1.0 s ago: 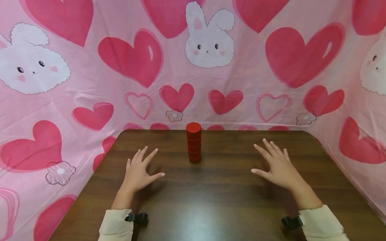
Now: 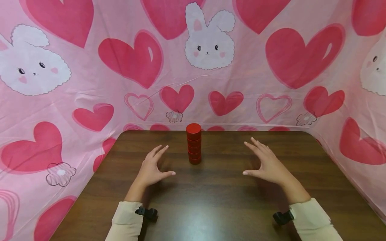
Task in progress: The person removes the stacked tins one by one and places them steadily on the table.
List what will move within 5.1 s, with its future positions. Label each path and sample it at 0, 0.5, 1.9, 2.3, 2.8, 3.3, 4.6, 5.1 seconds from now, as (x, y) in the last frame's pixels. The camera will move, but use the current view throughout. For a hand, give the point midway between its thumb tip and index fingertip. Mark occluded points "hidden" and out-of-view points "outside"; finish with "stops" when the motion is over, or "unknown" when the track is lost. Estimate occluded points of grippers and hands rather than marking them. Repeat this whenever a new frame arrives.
left hand: (171, 160) (177, 159) (190, 156) stops
right hand: (245, 159) (239, 157) (221, 150) (217, 147) (210, 142) (203, 134) (194, 130) (197, 129)

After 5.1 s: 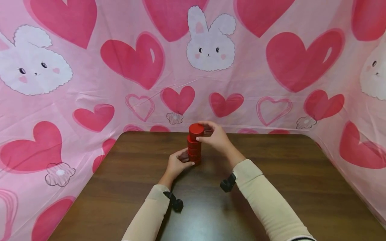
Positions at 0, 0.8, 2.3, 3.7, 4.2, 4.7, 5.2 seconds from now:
round red tin: (197, 131) (206, 132) (218, 146) (221, 153) stops
right hand: (197, 130) (206, 132) (219, 147) (222, 154) (223, 152) (221, 147) (214, 146)

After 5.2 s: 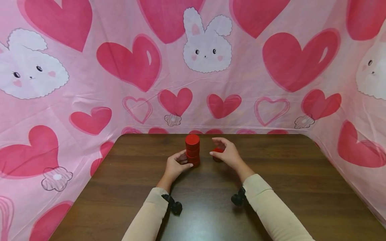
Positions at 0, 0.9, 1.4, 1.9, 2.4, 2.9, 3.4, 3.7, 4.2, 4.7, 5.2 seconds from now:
round red tin: (192, 141) (192, 141) (192, 141) (192, 141) (192, 141) (193, 141) (193, 141) (195, 140) (199, 141) (202, 144) (205, 144)
right hand: (212, 147) (205, 145) (200, 143) (196, 141) (193, 141) (193, 141) (194, 140) (196, 141) (200, 141) (204, 144) (207, 144)

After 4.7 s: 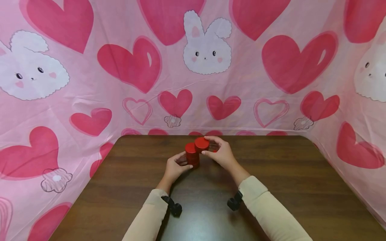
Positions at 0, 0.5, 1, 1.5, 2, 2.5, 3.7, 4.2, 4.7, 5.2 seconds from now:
round red tin: (202, 145) (205, 145) (209, 145) (212, 145) (218, 146) (225, 147) (236, 150) (240, 151) (240, 154) (238, 154)
right hand: (203, 145) (207, 145) (211, 146) (215, 146) (220, 147) (227, 148) (239, 152) (242, 153) (242, 155) (240, 156)

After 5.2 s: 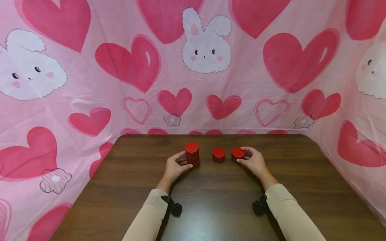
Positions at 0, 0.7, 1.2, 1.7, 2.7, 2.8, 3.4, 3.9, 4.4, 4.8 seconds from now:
right hand: (240, 156) (241, 155) (241, 150) (234, 148) (215, 151) (213, 151) (204, 150) (199, 149) (195, 149) (193, 149)

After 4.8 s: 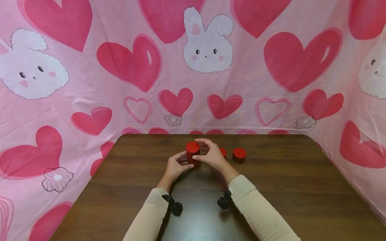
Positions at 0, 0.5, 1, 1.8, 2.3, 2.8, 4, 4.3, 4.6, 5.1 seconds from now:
round red tin: (193, 149) (193, 149) (194, 149) (198, 148) (200, 149) (204, 149) (213, 149) (216, 149) (221, 149) (227, 149)
right hand: (194, 149) (193, 148) (193, 149) (198, 148) (200, 149) (205, 149) (214, 150) (218, 150) (222, 150) (228, 150)

